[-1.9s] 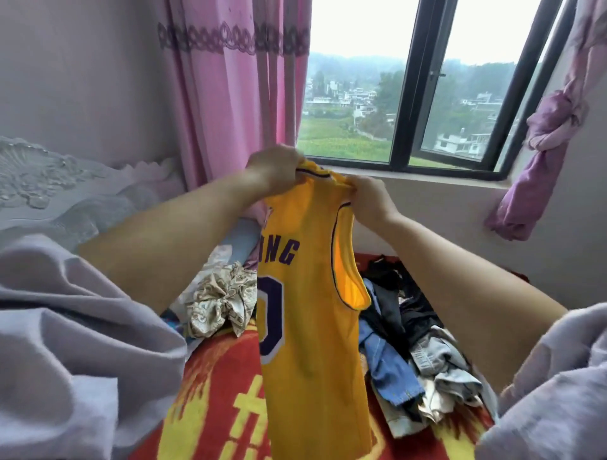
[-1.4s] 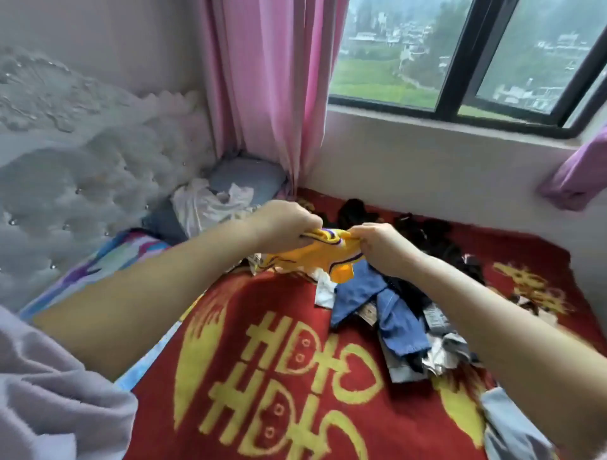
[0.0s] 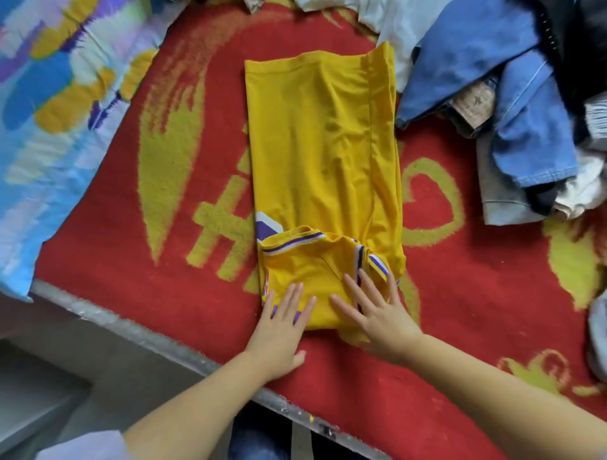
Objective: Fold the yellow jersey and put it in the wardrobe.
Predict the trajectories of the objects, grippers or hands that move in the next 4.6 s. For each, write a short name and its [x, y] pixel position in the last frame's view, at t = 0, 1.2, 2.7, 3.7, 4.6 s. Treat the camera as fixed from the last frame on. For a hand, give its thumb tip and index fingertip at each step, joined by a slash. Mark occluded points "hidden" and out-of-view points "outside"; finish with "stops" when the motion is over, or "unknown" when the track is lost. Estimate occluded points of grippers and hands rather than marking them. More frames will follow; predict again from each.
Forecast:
yellow basketball jersey: [324, 194] [322, 228] [325, 250] [284, 209] outside
left hand: [305, 357]/[309, 293] [254, 240]/[255, 252] [273, 216]/[270, 191] [212, 226]/[253, 182] unknown
right hand: [369, 359]/[342, 300] [362, 241]/[368, 228] [371, 219]/[365, 188] [347, 213]/[300, 180] outside

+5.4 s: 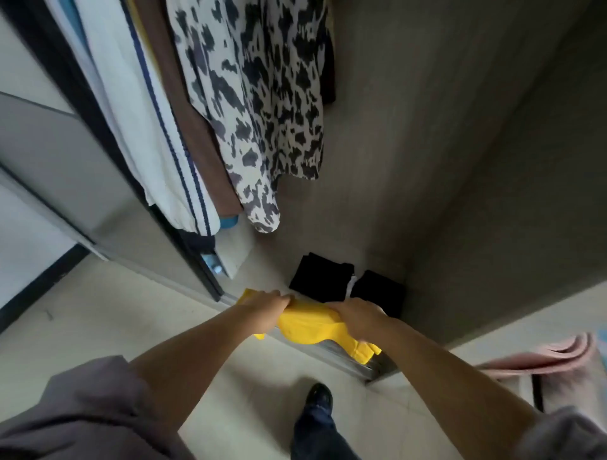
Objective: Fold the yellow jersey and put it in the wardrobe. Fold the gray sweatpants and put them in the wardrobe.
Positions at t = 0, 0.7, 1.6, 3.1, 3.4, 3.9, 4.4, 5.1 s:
yellow basketball jersey: [309, 323] [325, 261] [318, 277] [285, 298] hidden hidden hidden hidden
left hand: [268, 312]/[289, 292] [307, 257]/[316, 254] [308, 269]/[315, 262] [372, 296]/[383, 302] outside unknown
right hand: [352, 313]/[322, 299] [342, 268]/[334, 254] [328, 285]/[326, 267] [419, 378]/[430, 381] outside unknown

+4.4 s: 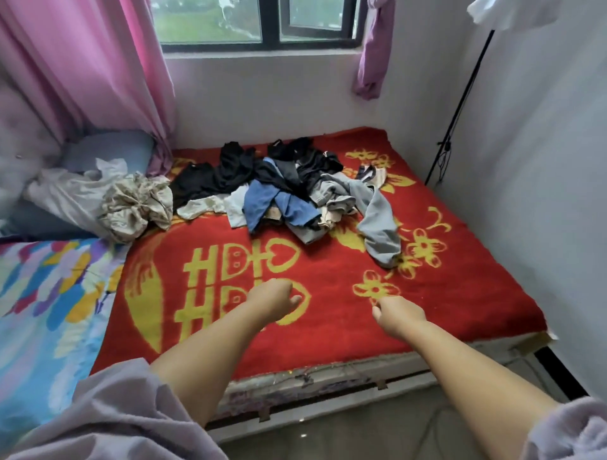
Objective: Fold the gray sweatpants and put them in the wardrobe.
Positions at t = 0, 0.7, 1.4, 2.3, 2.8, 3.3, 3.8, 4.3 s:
gray sweatpants: [365, 209] [369, 200] [356, 212] [353, 195] [336, 221] [305, 200] [259, 223] [267, 271]
left hand: [300, 294]/[286, 295] [364, 252]/[358, 259] [364, 235]/[363, 244] [324, 171]/[335, 186] [338, 175]/[342, 174] [282, 123]/[286, 116] [222, 156]/[222, 152] [301, 258]/[305, 257]
right hand: [373, 304]/[379, 312] [395, 246]/[396, 250] [369, 247]/[368, 250] [361, 172]/[354, 175] [374, 183]/[372, 193] [332, 155]/[356, 140] [306, 157]/[303, 153] [352, 268]/[352, 267]

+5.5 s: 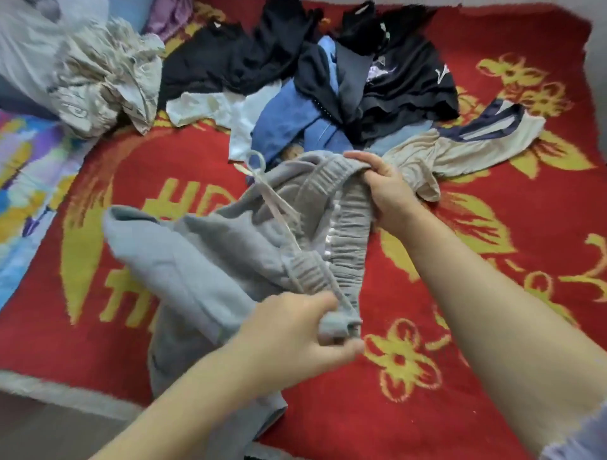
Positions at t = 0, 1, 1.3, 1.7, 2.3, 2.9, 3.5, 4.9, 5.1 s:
gray sweatpants: [242, 270] [288, 333] [308, 332] [350, 355] [422, 362] [366, 340] [325, 335] [300, 308] [298, 310]
left hand: [366, 344]/[318, 327] [407, 376]/[402, 376] [436, 379]/[439, 391] [391, 278]/[388, 257] [482, 296]/[484, 274] [227, 305]/[247, 293] [215, 400]/[196, 401] [177, 242]/[180, 230] [207, 343]/[217, 332]
right hand: [361, 179]/[342, 160] [381, 296]/[396, 290] [412, 291]/[415, 288] [422, 377]/[434, 381] [525, 419]/[535, 414] [327, 338]/[315, 318] [351, 272]/[363, 270] [287, 260]/[286, 252] [266, 328]/[266, 322]

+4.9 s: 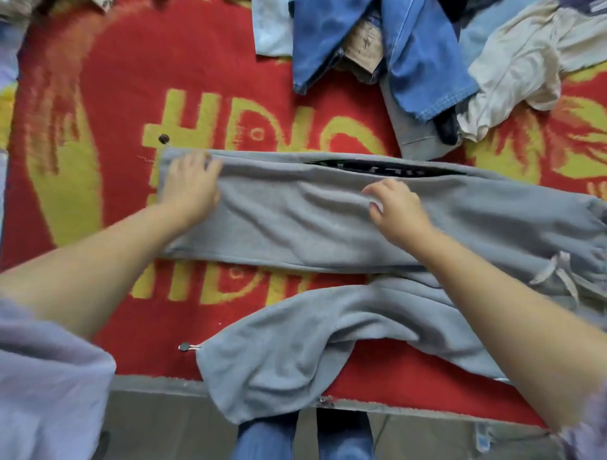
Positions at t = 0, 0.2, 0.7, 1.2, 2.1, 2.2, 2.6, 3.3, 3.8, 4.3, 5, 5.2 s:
gray sweatpants: [398, 266] [394, 267] [403, 290] [401, 296] [372, 279] [374, 279] [374, 282] [359, 282] [369, 336] [378, 331] [461, 361] [423, 344]
left hand: [212, 189]/[211, 171] [282, 313]/[286, 297] [224, 306]/[228, 289] [152, 369]/[167, 346] [242, 338]/[238, 332] [243, 382]/[244, 364] [223, 378]/[229, 373] [217, 171]/[218, 163] [167, 329]/[173, 317] [298, 322]/[300, 321] [462, 363]/[476, 363] [428, 410]/[445, 398]
right hand: [372, 205]/[365, 193] [356, 291]/[349, 282] [399, 308]/[400, 294] [354, 408]/[337, 389] [333, 334]/[330, 325] [336, 369]/[332, 354] [351, 398]/[342, 385] [387, 171]/[389, 170] [394, 342]/[385, 334] [444, 310]/[416, 302] outside outside

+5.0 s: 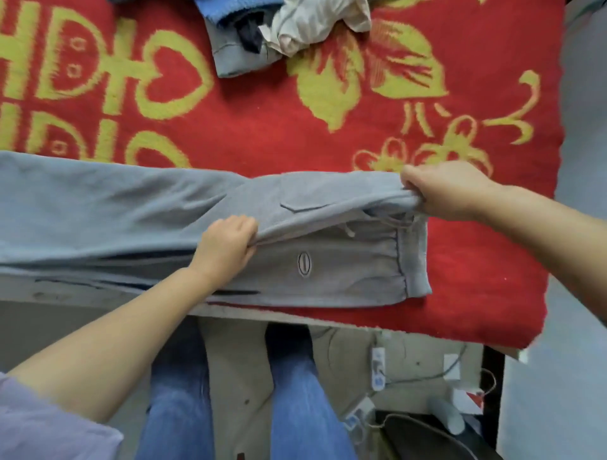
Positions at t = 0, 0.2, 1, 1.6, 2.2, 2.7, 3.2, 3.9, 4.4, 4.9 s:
gray sweatpants: [223, 232] [223, 235] [236, 237] [239, 238] [141, 232] [138, 227] [60, 222] [70, 227] [83, 217] [13, 216]
left hand: [245, 245]/[246, 239] [237, 302]/[252, 290] [278, 267]/[279, 252] [322, 232]/[314, 219] [204, 237]/[182, 218] [204, 244]/[197, 197] [104, 173]/[157, 191] [60, 251]/[24, 237] [169, 287]/[128, 240] [34, 309]/[28, 250]
right hand: [415, 196]/[417, 186] [404, 307]/[395, 283] [403, 247]/[404, 240] [401, 238]/[404, 216] [245, 230]/[239, 214] [282, 229]/[309, 207] [101, 190]/[111, 168] [74, 182]/[78, 166] [148, 178]/[173, 177] [79, 133]/[76, 136]

